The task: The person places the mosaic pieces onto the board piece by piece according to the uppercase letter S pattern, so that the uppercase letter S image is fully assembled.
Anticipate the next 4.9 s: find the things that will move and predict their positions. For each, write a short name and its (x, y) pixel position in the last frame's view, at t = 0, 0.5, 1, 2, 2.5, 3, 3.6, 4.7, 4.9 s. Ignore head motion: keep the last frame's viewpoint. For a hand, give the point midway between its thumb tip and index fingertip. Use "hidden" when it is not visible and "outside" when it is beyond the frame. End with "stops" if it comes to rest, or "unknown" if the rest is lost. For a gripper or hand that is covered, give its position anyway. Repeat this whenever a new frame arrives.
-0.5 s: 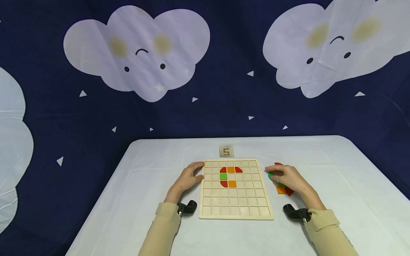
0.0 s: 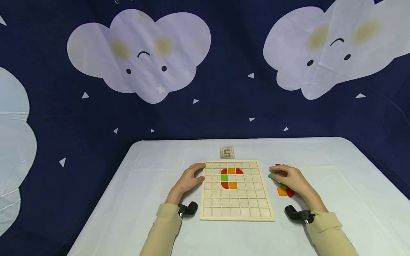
teal quarter-circle tile: (271, 176) (270, 173) (269, 173) (242, 183) stops
right hand: (271, 173) (269, 174) (269, 172) (241, 182) (239, 185) (238, 184) (239, 184) (282, 180) (283, 183)

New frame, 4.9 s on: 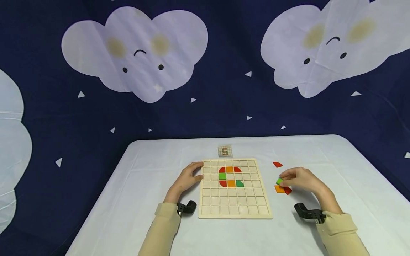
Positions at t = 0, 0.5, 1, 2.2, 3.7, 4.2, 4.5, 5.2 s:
light green square tile: (279, 181) (279, 182) (277, 174) (241, 190) stops
right hand: (281, 181) (276, 177) (278, 174) (242, 191) (282, 166) (283, 166) (281, 168) (280, 172)

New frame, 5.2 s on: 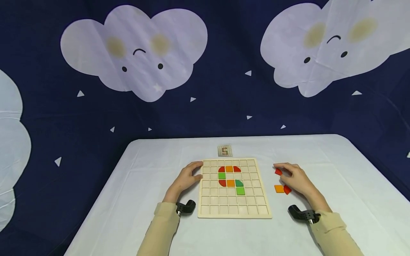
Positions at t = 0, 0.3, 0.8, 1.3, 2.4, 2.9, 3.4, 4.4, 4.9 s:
red quarter-circle tile: (278, 171) (278, 174) (278, 174) (278, 171) (256, 173) (242, 192) (242, 198) stops
right hand: (279, 171) (280, 172) (277, 173) (277, 171) (254, 174) (239, 193) (238, 200) (250, 186) (279, 173)

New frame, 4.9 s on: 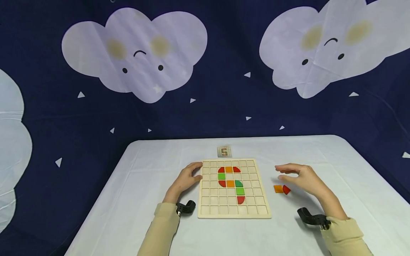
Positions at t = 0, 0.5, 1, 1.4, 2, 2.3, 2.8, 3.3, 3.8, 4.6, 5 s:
orange square tile: (278, 188) (278, 188) (277, 188) (279, 181) (253, 181) (239, 188) (234, 197) (232, 199) stops
right hand: (278, 173) (281, 180) (277, 187) (279, 181) (254, 181) (239, 188) (232, 195) (230, 200) (231, 197) (287, 174) (285, 183)

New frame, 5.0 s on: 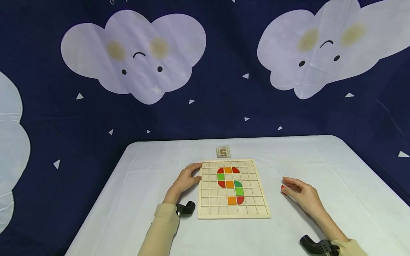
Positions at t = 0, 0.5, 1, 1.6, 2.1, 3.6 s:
red quarter-circle tile: (283, 188) (285, 188) (267, 176) (225, 186) (222, 197) (223, 200)
right hand: (283, 183) (283, 187) (266, 176) (223, 187) (218, 198) unknown

